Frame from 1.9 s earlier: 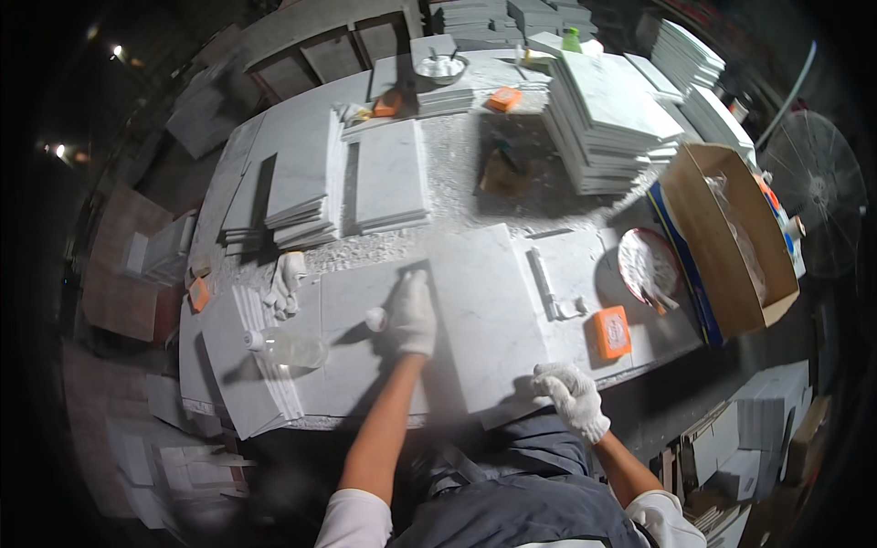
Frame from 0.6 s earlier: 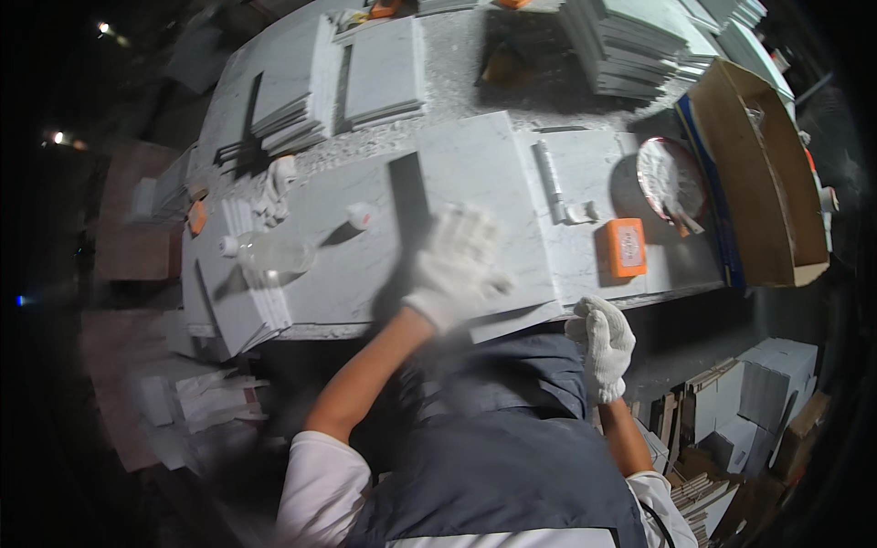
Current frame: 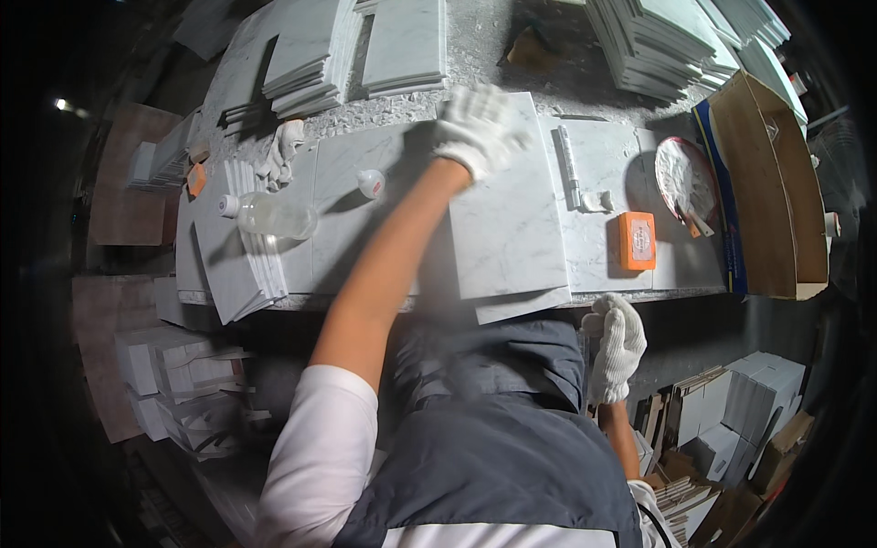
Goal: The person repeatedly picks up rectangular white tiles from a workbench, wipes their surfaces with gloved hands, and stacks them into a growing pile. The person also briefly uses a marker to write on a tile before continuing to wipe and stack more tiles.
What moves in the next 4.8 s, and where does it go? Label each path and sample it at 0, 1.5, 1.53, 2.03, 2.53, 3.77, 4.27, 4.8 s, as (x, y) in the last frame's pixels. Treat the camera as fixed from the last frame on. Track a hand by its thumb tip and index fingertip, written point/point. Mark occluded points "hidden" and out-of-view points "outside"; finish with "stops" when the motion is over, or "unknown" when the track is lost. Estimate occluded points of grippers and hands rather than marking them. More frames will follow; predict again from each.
left hand: (521, 134)/(496, 88) (500, 279)/(495, 241) (499, 272)/(494, 235) (538, 246)/(534, 206) (515, 200)/(524, 170) (431, 294)/(427, 271) (444, 291)/(446, 278) (415, 296)/(416, 280)
right hand: (611, 309)/(603, 297) (591, 307)/(585, 293) (588, 307)/(583, 294) (580, 314)/(573, 301) (593, 312)/(588, 297) (489, 333)/(490, 296) (479, 241)/(498, 197) (457, 302)/(456, 243)

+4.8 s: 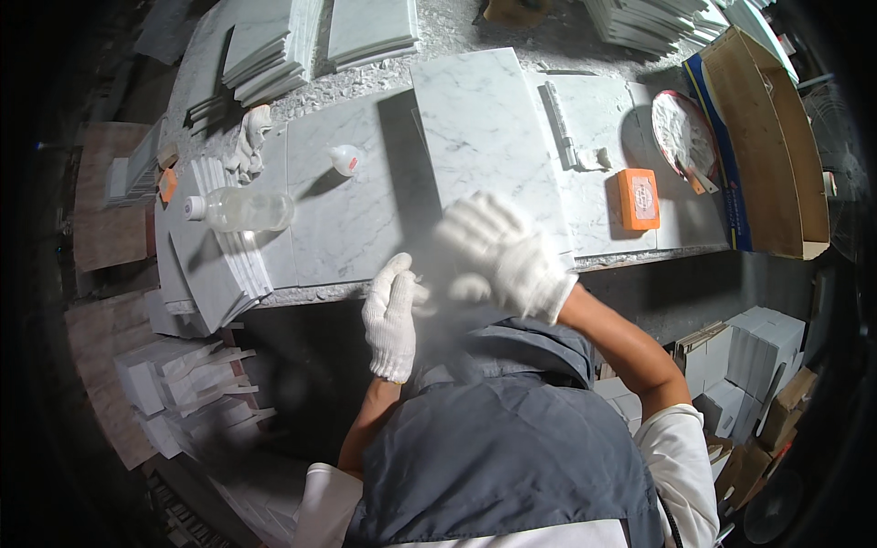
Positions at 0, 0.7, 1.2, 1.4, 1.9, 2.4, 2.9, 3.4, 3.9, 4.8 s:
white marble tile: (489, 153) (488, 156) (486, 156) (481, 162) (482, 167) (191, 158) (139, 132) (206, 57) stops
left hand: (406, 277)/(406, 259) (443, 256)/(431, 236) (459, 212)/(433, 209) (451, 200)/(436, 210) (440, 208)/(443, 209) (185, 244)/(196, 236) (137, 164)/(145, 165) (194, 82)/(199, 86) (165, 89)/(153, 93) (413, 329)/(416, 275)
right hand: (453, 279)/(446, 214) (540, 292)/(538, 259) (532, 263)/(564, 221) (519, 281)/(546, 235) (537, 261)/(552, 230) (437, 104)/(447, 70) (428, 87)/(438, 63) (432, 93)/(439, 69) (433, 95)/(439, 71) (437, 251)/(430, 205)

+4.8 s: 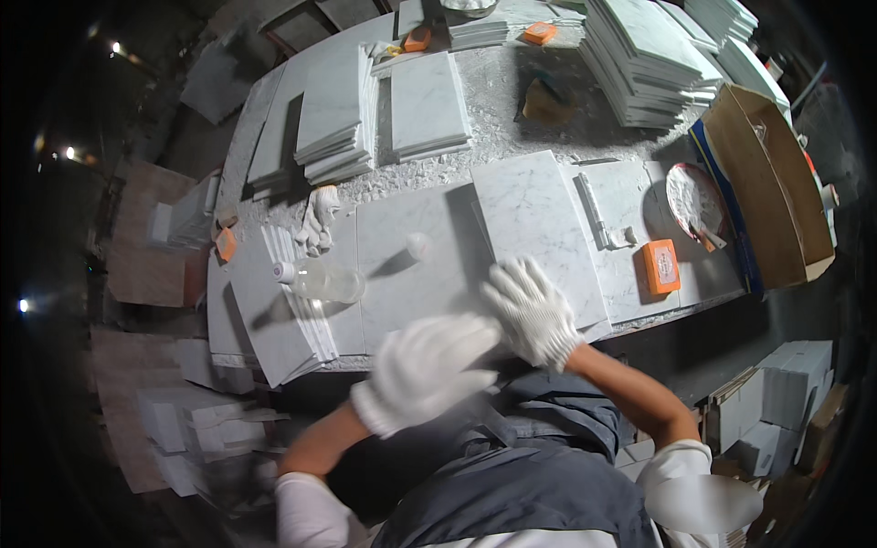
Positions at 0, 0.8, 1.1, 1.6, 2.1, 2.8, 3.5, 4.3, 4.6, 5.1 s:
left hand: (489, 384)/(493, 340) (583, 356)/(596, 310) (506, 283)/(547, 276) (550, 206)/(531, 166) (602, 387)/(603, 345) (594, 410)/(599, 390) (503, 323)/(485, 300) (507, 308)/(482, 287) (512, 308)/(481, 296) (492, 291)/(495, 294)
right hand: (496, 325)/(490, 286) (622, 355)/(618, 338) (615, 349)/(610, 334) (604, 356)/(595, 343) (588, 355)/(586, 348) (602, 357)/(593, 354) (594, 329)/(604, 301) (592, 329)/(603, 301) (584, 336)/(590, 312) (575, 349)/(579, 323)

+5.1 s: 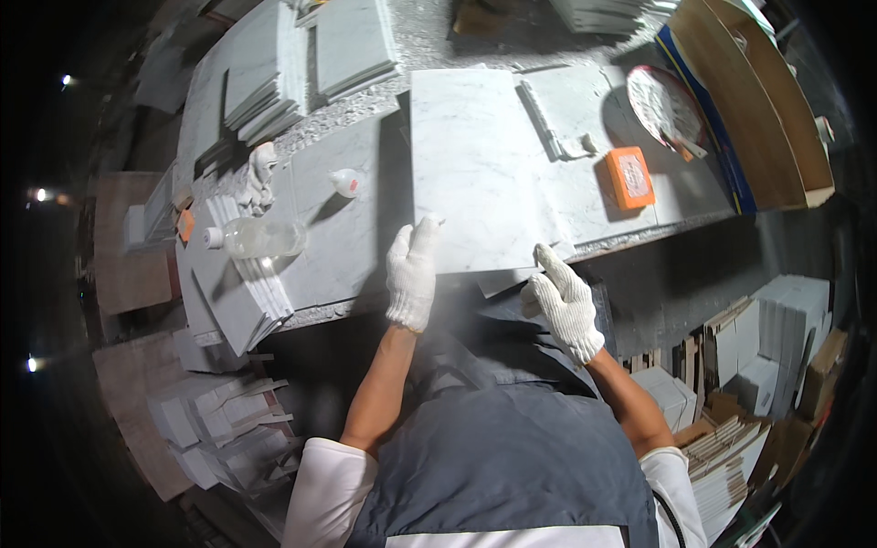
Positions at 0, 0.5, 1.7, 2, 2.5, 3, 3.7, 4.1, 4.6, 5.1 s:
white marble tile: (474, 170) (454, 170) (218, 116) (225, 117) (205, 112) stops
left hand: (428, 219)/(437, 223) (386, 219)/(397, 220) (191, 141)/(199, 142) (194, 139)/(200, 146) (133, 152)/(133, 158) (239, 309)/(245, 271) (469, 99)/(456, 80) (570, 323)/(584, 267) (478, 101)/(458, 67) (565, 356)/(578, 318)
right hand: (535, 277)/(539, 247) (558, 238)/(554, 212) (422, 113)/(415, 93) (420, 113)/(413, 94) (420, 112)/(416, 93) (406, 135)/(409, 103) (582, 315)/(585, 295) (547, 294)/(544, 290) (551, 280)/(551, 291) (546, 285)/(546, 280)

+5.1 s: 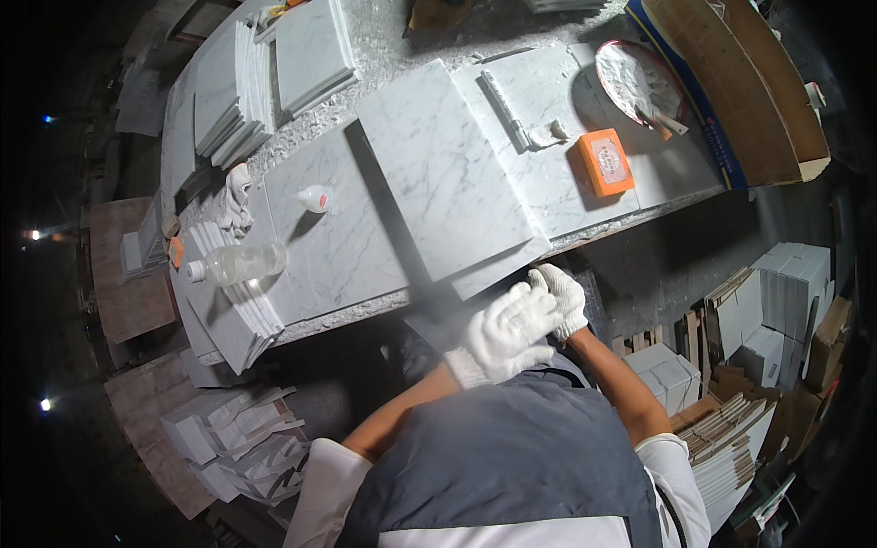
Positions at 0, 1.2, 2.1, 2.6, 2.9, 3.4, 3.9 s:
white marble tile: (445, 167) (445, 167) (445, 167) (444, 170) (444, 170) (440, 181) (441, 208)
left hand: (549, 354)/(559, 315) (485, 311)/(486, 297) (467, 286)/(455, 253) (426, 274)/(416, 255) (425, 261)/(414, 246) (408, 249)/(410, 246) (386, 274)/(374, 263)
right hand: (529, 278)/(529, 273) (535, 273)/(530, 278) (549, 280)/(547, 267) (521, 256)/(535, 222) (521, 255)/(535, 224) (500, 295)/(503, 267) (516, 290)/(503, 277)

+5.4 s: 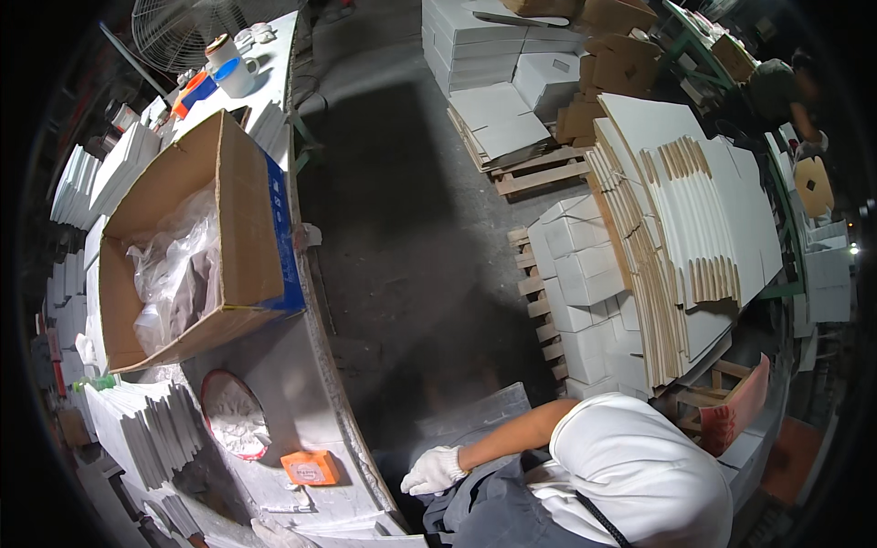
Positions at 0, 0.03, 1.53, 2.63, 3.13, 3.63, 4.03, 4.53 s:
left hand: (275, 509)/(260, 509) (274, 508)/(259, 508) outside outside outside unknown
right hand: (414, 493)/(407, 491) (414, 492)/(407, 490) (412, 503)/(421, 509) (390, 539)/(379, 525) outside outside outside outside

